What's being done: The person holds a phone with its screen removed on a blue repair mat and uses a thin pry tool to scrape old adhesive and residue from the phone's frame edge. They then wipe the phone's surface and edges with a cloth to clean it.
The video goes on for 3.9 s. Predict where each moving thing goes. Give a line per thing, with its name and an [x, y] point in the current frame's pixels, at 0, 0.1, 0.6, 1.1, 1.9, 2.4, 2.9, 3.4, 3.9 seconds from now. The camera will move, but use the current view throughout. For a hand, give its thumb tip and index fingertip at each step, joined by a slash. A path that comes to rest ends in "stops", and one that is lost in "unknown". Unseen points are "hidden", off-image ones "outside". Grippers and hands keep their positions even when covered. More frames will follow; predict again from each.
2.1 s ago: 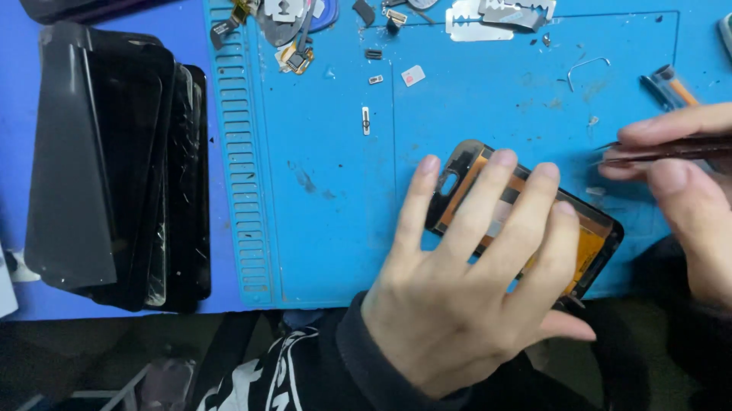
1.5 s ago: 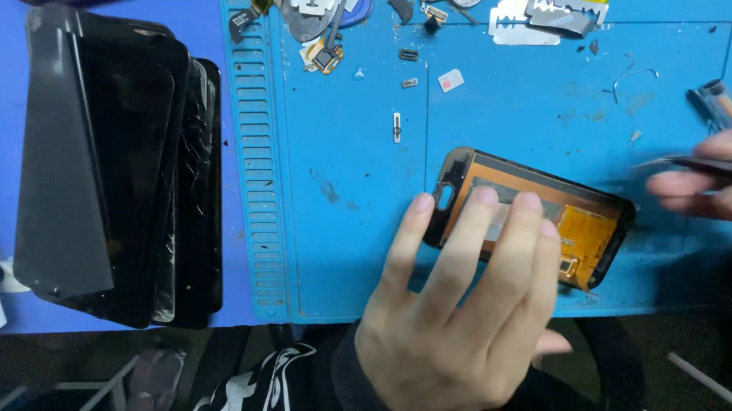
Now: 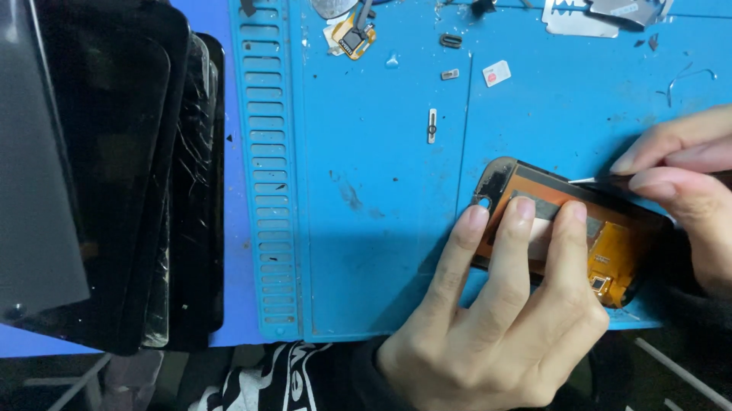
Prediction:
phone screen assembly with orange backing: [568, 233] [568, 235] [563, 231] [568, 231] [592, 260] [601, 258] [594, 247] [573, 231] [579, 228]
black tweezers: [669, 178] [664, 178] [660, 174] [669, 171] outside outside hidden hidden hidden
thin metal spatula pry tool: hidden hidden hidden hidden outside outside outside [705, 182] [708, 174]
left hand: [554, 275]/[546, 266] [555, 279]/[541, 265] [552, 278]/[540, 266] [557, 284]/[540, 267] [590, 289]/[602, 266] [599, 298]/[610, 270] [587, 276]/[597, 264] [579, 270]/[565, 262] [583, 273]/[563, 261]
right hand: [658, 173]/[638, 193] [656, 168]/[638, 185] [649, 165]/[646, 165] [662, 163]/[659, 160] outside unknown

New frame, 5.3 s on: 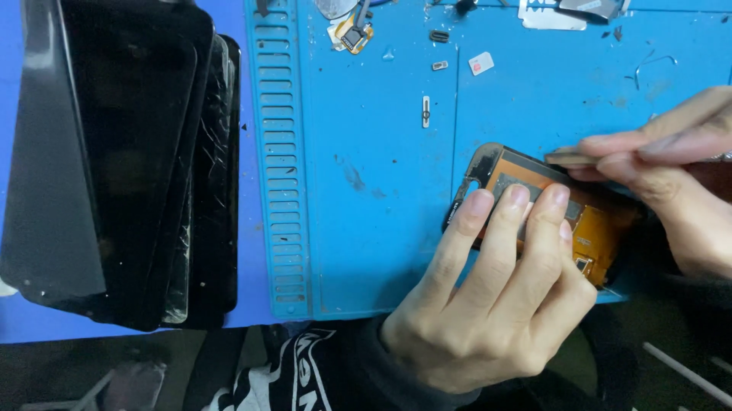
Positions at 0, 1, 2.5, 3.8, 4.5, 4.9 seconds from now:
phone screen assembly with orange backing: [544, 216] [544, 220] [545, 225] [544, 231] stops
left hand: [556, 250]/[533, 250] [559, 257]/[530, 256] [557, 259]/[531, 260] stops
right hand: [636, 151]/[617, 152] [623, 155]/[612, 155] [615, 151]/[634, 143] [599, 163]/[592, 159] [600, 161]/[608, 160] [604, 155]/[628, 146]

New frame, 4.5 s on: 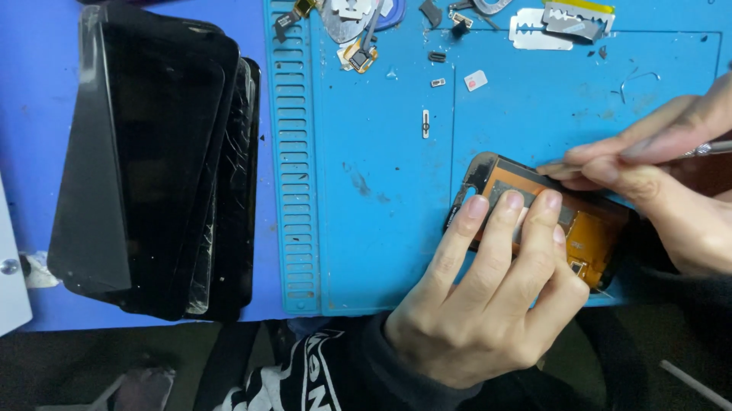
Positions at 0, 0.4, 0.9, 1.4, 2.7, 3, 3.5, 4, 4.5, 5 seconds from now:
thin metal spatula pry tool: [658, 155] [644, 150] [645, 149] [648, 148] [648, 158] [644, 156] [636, 157] [642, 155] [644, 157] [696, 146]
right hand: [597, 156]/[604, 155] [601, 151]/[623, 141] [592, 156]/[587, 163] [602, 161]/[588, 155] [611, 152]/[621, 149] [615, 150]/[625, 145] [600, 151]/[615, 151] [606, 151]/[606, 150] [608, 156]/[606, 152] [669, 144]/[652, 142]

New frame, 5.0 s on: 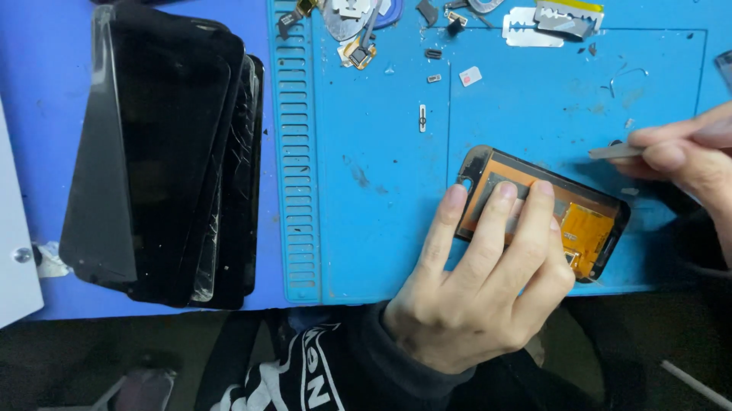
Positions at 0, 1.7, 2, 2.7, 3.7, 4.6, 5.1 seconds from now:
phone screen assembly with orange backing: [541, 215] [551, 212] [542, 232] [562, 239] [622, 290] [562, 252] [536, 247]
black tweezers: [682, 190] [682, 190] [682, 190] outside outside [654, 222] [632, 213]
thin metal spatula pry tool: [684, 142] [671, 159] stops
left hand: [560, 246]/[537, 237] [596, 309]/[583, 218] [580, 234]/[614, 191] [534, 264]/[597, 184] [643, 372]/[729, 359] [571, 266]/[586, 235] [561, 256]/[565, 246]

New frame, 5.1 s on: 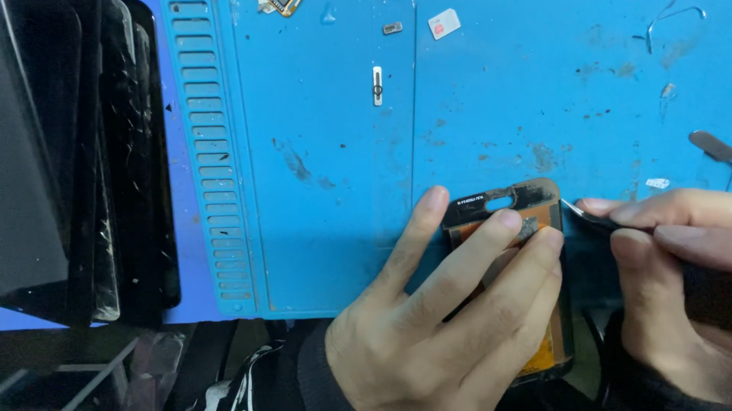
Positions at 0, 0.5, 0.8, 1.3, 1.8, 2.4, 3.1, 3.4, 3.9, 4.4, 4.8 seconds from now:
phone screen assembly with orange backing: [510, 280] [514, 286] [512, 290] [505, 294] [506, 300] [519, 263] [535, 330] [513, 304] [489, 271] [494, 281] [492, 288]
black tweezers: [646, 237] [650, 243] [651, 242] [645, 244] [643, 246] outside outside outside [648, 217] [641, 216] [674, 228]
left hand: [539, 295]/[547, 283] [525, 298]/[543, 286] [526, 308]/[543, 293] [528, 323]/[552, 282] [533, 319]/[547, 293] [521, 295]/[555, 276] [533, 340]/[574, 302] [509, 318]/[544, 273] [512, 301]/[532, 251] [509, 306]/[534, 257] [506, 310]/[533, 267]
right hand: [629, 252]/[660, 250] [636, 256]/[666, 254] [632, 256]/[666, 258] [616, 234]/[647, 248] [624, 251]/[652, 257] [646, 212]/[697, 228] [626, 246]/[690, 256] [613, 221]/[679, 230] [601, 202]/[619, 223] [598, 186]/[644, 198] [636, 216]/[655, 218]

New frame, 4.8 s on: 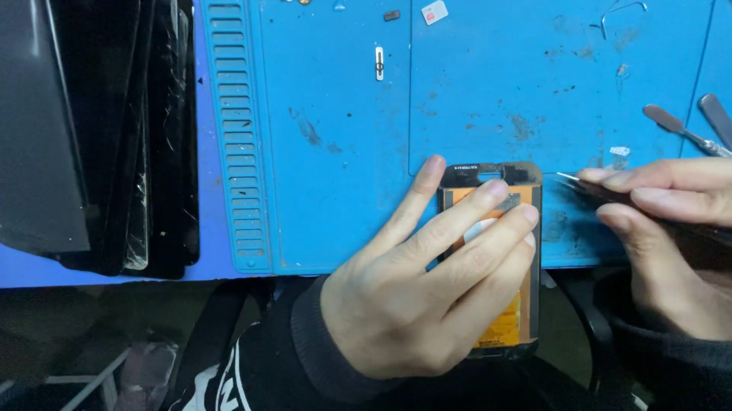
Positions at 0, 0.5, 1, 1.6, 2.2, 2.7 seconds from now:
black tweezers: [652, 212] [633, 209] [629, 209] [620, 216] [650, 178] [637, 181]
left hand: [503, 279]/[526, 239] [502, 273]/[522, 237] [500, 274]/[519, 242] [496, 280]/[507, 253] [512, 280]/[518, 252] [501, 280]/[511, 250]
right hand: [618, 203]/[635, 203] [594, 204]/[598, 204] [584, 211]/[583, 201] [582, 209]/[615, 193] [653, 174]/[635, 164] [595, 185]/[605, 189]

